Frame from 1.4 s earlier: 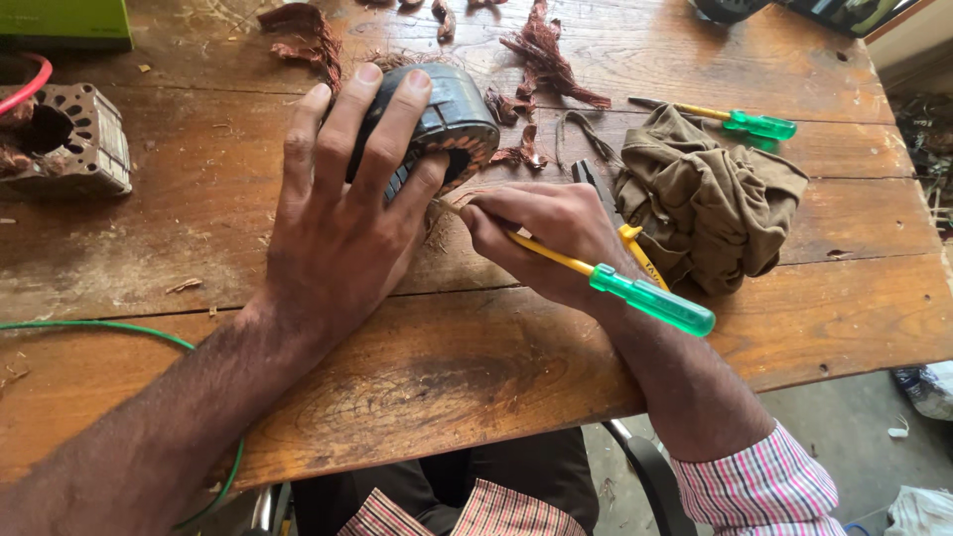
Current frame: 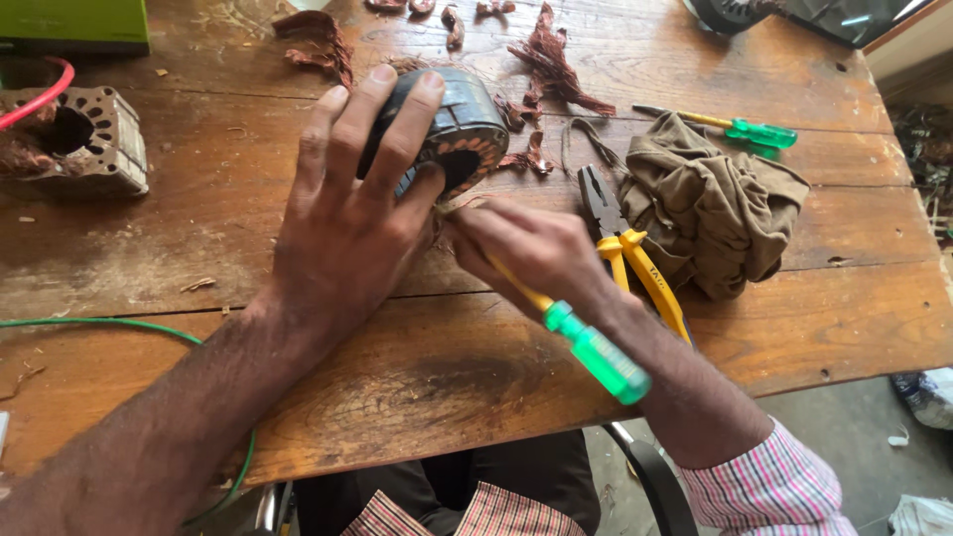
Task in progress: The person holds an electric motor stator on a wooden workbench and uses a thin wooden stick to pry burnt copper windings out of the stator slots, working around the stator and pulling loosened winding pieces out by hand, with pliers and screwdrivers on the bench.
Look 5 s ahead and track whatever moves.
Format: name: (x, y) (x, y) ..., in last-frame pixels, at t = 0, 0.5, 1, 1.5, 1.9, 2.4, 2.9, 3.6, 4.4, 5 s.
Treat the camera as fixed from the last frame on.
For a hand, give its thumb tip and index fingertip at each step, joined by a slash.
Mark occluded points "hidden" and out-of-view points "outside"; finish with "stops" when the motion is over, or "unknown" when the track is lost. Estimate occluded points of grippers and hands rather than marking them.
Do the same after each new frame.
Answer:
long yellow screwdriver with green handle: (545, 305) (592, 280) (587, 286) (585, 283) (581, 273) (595, 270) (595, 271) (594, 270) (586, 276) (583, 273)
left hand: (431, 195)/(420, 173) (431, 196)/(431, 173) (415, 206)/(421, 175) (424, 207)/(425, 175) (416, 201)/(390, 204) (374, 214)/(380, 216) (394, 215)/(411, 182) (400, 206)/(419, 174) (393, 211)/(410, 188) (396, 204)/(411, 181)
right hand: (456, 238)/(456, 222) (495, 192)/(501, 180) (492, 199)/(501, 191) (489, 199)/(497, 190) (491, 194)/(498, 187) (501, 188)/(508, 179) (499, 187)/(507, 176) (503, 187)/(511, 179) (496, 195)/(505, 184) (497, 192)/(505, 183)

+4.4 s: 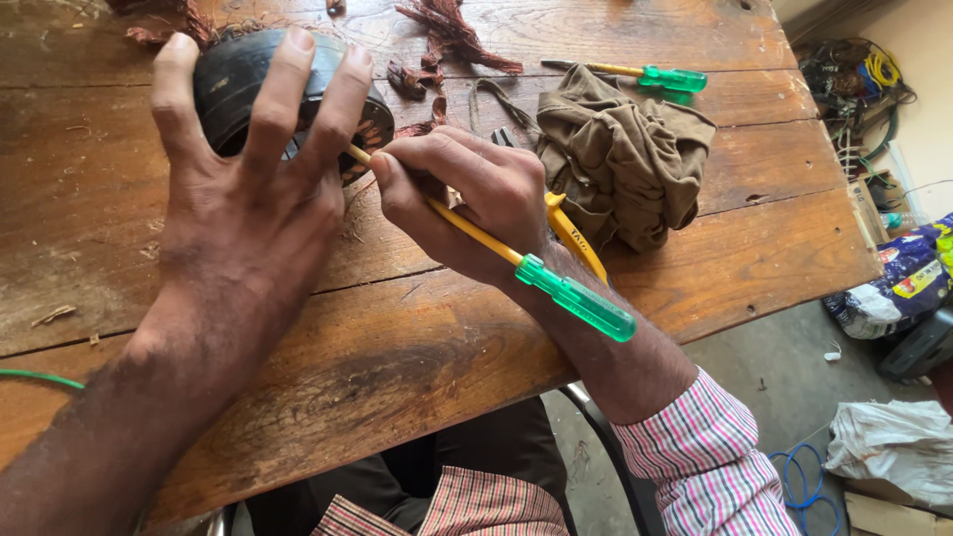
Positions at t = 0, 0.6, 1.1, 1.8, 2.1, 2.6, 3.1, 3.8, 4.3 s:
long yellow screwdriver with green handle: (488, 241) (486, 238) (488, 243) (484, 243) (487, 250) (471, 249) (444, 242) (452, 239) (445, 228)
left hand: (287, 198)/(300, 170) (285, 189)/(296, 162) (300, 174)/(295, 151) (289, 168)/(273, 153) (309, 178)/(296, 144) (301, 166)/(285, 122) (311, 185)/(279, 128) (308, 184)/(295, 143) (300, 177)/(282, 113)
right hand: (378, 165)/(385, 152) (380, 162)/(387, 151) (380, 167)/(387, 153) (375, 168)/(385, 160) (375, 173)/(386, 163) (364, 195)/(359, 172) (362, 206)/(337, 174) (361, 201)/(332, 171) (357, 177)/(333, 139)

